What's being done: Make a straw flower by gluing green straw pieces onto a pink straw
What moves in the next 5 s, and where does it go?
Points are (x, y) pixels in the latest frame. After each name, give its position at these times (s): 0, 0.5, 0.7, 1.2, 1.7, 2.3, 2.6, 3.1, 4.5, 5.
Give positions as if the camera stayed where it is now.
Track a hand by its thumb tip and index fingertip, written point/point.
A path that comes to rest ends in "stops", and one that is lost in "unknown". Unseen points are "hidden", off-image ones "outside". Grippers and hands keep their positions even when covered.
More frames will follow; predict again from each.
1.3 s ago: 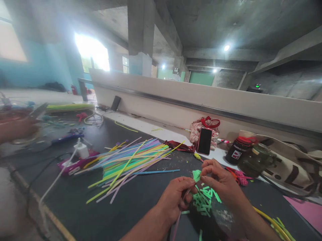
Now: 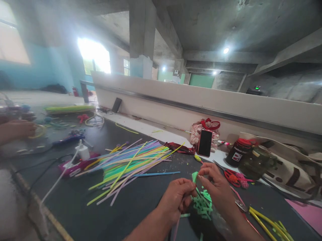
pink straw with green flower tip: (181, 209) (181, 201) (184, 201) (189, 204) (189, 207) (185, 209) (182, 212) (182, 212) (185, 204) (183, 208)
left hand: (196, 184)/(194, 189) (193, 180)/(193, 185) (193, 183)/(196, 187) (197, 187)/(199, 193) (197, 188)/(199, 196) (197, 183)/(199, 190) (198, 185)/(196, 190) (197, 188)/(195, 192) (198, 188)/(194, 186) (199, 187)/(197, 187)
right hand: (200, 177)/(199, 179) (212, 168)/(208, 160) (203, 170)/(198, 165) (203, 191)/(196, 165) (202, 188)/(195, 167) (200, 178)/(196, 169) (199, 179)/(194, 170) (199, 178)/(196, 176) (205, 178)/(199, 173) (203, 183)/(198, 176)

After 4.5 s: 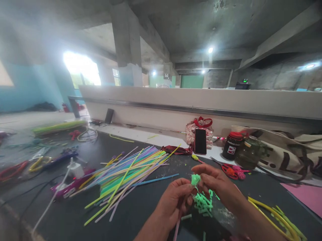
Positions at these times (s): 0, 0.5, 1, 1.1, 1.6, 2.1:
left hand: (194, 187)/(190, 187) (194, 186)/(194, 187) (197, 189)/(194, 192) (198, 189)/(194, 192) (190, 182)/(190, 183) (192, 185)/(194, 191)
right hand: (199, 176)/(193, 173) (198, 182)/(192, 176) (197, 191)/(195, 183) (198, 191)/(196, 183) (199, 172)/(193, 170) (196, 176)/(192, 174)

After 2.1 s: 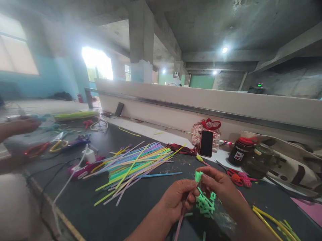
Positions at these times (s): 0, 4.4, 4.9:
pink straw with green flower tip: (185, 205) (184, 204) (176, 215)
left hand: (196, 184)/(197, 190) (193, 181)/(192, 184) (188, 176)/(188, 177)

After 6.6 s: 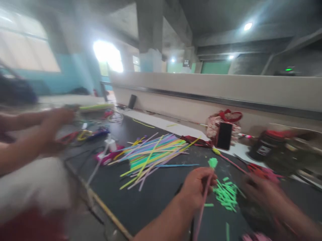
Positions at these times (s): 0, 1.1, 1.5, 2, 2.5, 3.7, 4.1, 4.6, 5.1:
pink straw with green flower tip: (205, 197) (209, 201) (209, 202) (206, 205) (207, 198) (211, 206) (208, 210) (211, 203) (216, 204)
left hand: (212, 173)/(214, 175) (223, 181)/(225, 186) (224, 182)/(225, 188) (223, 184)/(223, 189) (221, 179)/(223, 187) (225, 186)/(227, 195) (224, 186)/(225, 191) stops

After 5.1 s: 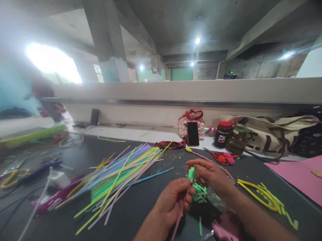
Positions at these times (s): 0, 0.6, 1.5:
pink straw with green flower tip: (184, 203) (179, 198) (174, 215)
left hand: (191, 181)/(192, 184) (189, 176)/(189, 177) (186, 175)/(186, 178)
right hand: (194, 167)/(188, 166) (197, 172)/(191, 162) (208, 159)/(204, 153)

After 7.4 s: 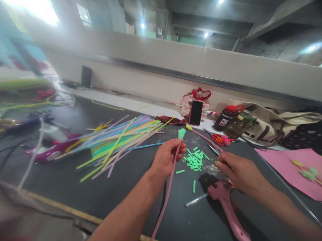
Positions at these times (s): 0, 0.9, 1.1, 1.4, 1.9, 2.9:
pink straw with green flower tip: (171, 182) (172, 180) (173, 179) (173, 177) (175, 168) (179, 166)
left hand: (180, 141)/(182, 142) (183, 143)/(183, 144) (183, 143)/(184, 144) (183, 143)/(185, 144) (184, 144)/(185, 146) (189, 148)/(188, 152)
right hand: (217, 163)/(221, 168) (211, 158)/(207, 161) (198, 165)/(195, 168) (197, 164)/(196, 168) (199, 151)/(196, 151) (197, 142)/(197, 144)

